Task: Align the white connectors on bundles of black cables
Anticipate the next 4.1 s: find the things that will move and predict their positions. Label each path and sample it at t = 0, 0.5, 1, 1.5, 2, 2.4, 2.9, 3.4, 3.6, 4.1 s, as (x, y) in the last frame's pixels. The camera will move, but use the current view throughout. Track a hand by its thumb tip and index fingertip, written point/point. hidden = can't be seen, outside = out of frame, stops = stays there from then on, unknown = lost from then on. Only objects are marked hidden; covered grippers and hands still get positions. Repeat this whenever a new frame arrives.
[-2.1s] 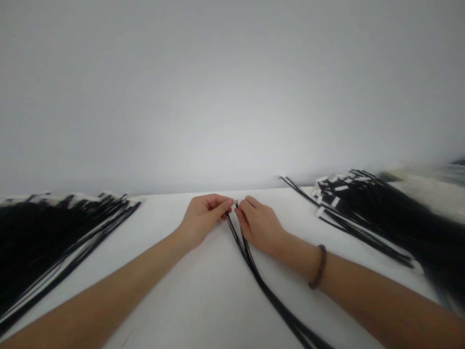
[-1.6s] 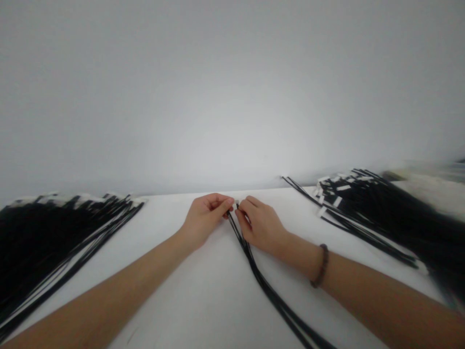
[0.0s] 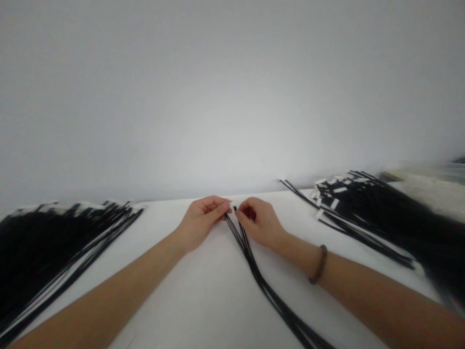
black cable bundle with white connectors: (259, 280) (259, 281) (259, 281) (260, 281) (256, 276) (254, 260) (259, 245) (268, 260) stops
right hand: (240, 213)/(240, 215) (239, 214)/(239, 217) (238, 215)/(239, 218) (239, 216)/(240, 218) (235, 219)/(242, 214) (234, 220)/(229, 220) (234, 206)/(231, 217) stops

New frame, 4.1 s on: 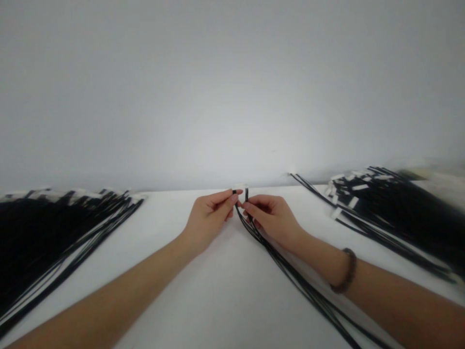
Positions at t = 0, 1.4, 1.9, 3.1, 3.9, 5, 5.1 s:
black cable bundle with white connectors: (285, 267) (232, 280) (237, 283) (237, 283) (249, 283) (234, 285) (233, 285)
left hand: (237, 198)/(243, 193) (242, 202)/(245, 211) (243, 203)/(249, 208) (242, 202)/(246, 207) (238, 202)/(243, 209) (247, 208)/(252, 198) (246, 208)/(253, 202)
right hand: (246, 205)/(242, 213) (252, 197)/(246, 203) (254, 199)/(256, 205) (249, 206)/(251, 192) (249, 210)/(242, 196) (245, 210)/(242, 208) (244, 211)/(237, 213)

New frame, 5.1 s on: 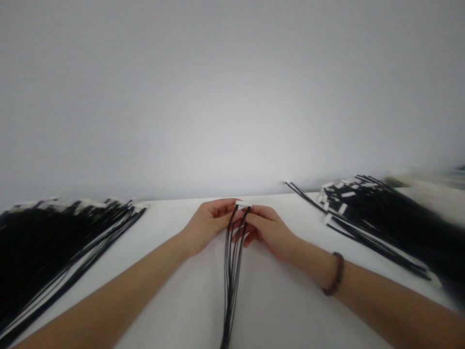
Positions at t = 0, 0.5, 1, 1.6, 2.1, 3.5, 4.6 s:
black cable bundle with white connectors: (232, 286) (236, 292) (241, 280) (205, 279) (206, 282) (78, 259) (86, 274)
black cable bundle with white connectors: (348, 225) (348, 225) (348, 225) (348, 225) (348, 225) (372, 237) (248, 283)
left hand: (243, 215)/(249, 209) (237, 219)/(247, 202) (223, 193)/(223, 193) (184, 183)/(182, 183) (186, 184)/(184, 185) (120, 291)/(147, 268) (221, 190)/(227, 186)
right hand: (241, 217)/(235, 219) (231, 230)/(232, 242) (228, 257)/(228, 251) outside outside (321, 197)/(316, 194) (235, 238)/(237, 240)

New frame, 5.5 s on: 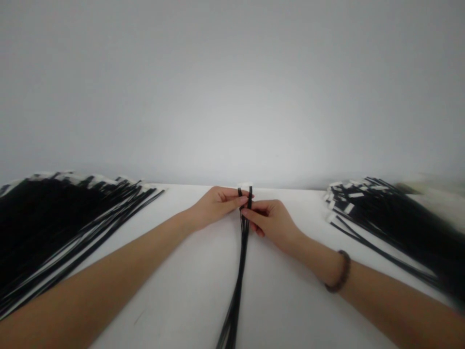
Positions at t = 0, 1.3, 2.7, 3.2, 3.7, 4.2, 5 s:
black cable bundle with white connectors: (240, 273) (240, 279) (281, 276) (282, 276) (282, 278) (277, 273) (218, 172)
left hand: (248, 200)/(259, 197) (248, 203)/(255, 206) (248, 197)/(250, 192) (248, 197)/(249, 192) (249, 197)/(249, 191) (246, 195)/(250, 191) (197, 136)/(204, 156)
right hand: (245, 211)/(247, 222) (245, 211)/(249, 214) (257, 198)/(252, 194) (256, 199)/(253, 196) (256, 199)/(252, 196) (260, 194)/(260, 197) (286, 180)/(289, 197)

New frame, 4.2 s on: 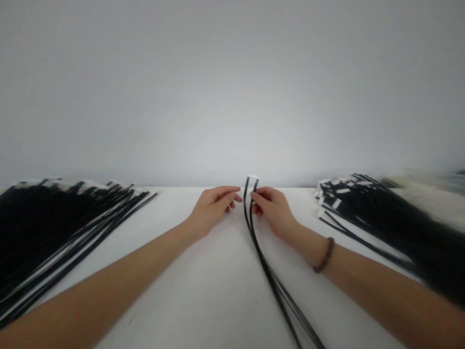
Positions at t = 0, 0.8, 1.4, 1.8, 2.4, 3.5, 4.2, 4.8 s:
black cable bundle with white connectors: (266, 267) (203, 175) (241, 263) (245, 267) (255, 271) (255, 271) (249, 274) (290, 262)
left hand: (238, 195)/(242, 191) (188, 140)/(195, 159) (253, 208)/(248, 219) (238, 195)/(244, 193) (242, 199)/(249, 195) (240, 200)/(246, 194) (246, 203)/(249, 192) (238, 195)/(239, 190)
right hand: (252, 193)/(252, 197) (276, 179)/(279, 195) (248, 195)/(244, 200) (240, 209)/(238, 215) (245, 204)/(241, 209) (245, 204)/(242, 208) (242, 213)/(238, 208) (245, 204)/(242, 198)

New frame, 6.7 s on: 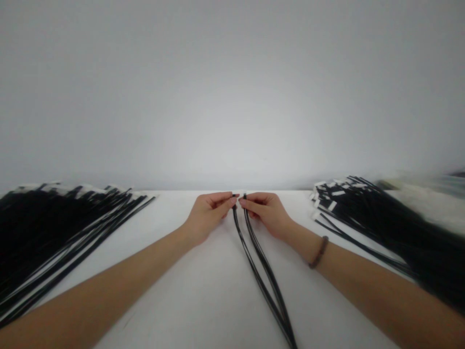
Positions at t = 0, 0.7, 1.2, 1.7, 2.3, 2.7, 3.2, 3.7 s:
black cable bundle with white connectors: (263, 272) (255, 273) (232, 278) (226, 277) (225, 277) (225, 277) (224, 277) (220, 277)
left hand: (236, 200)/(240, 200) (236, 199)/(239, 202) (240, 203)/(244, 209) (239, 204)/(243, 208) (236, 202)/(239, 207) (238, 202)/(242, 205) (240, 203)/(241, 210) (233, 198)/(240, 201)

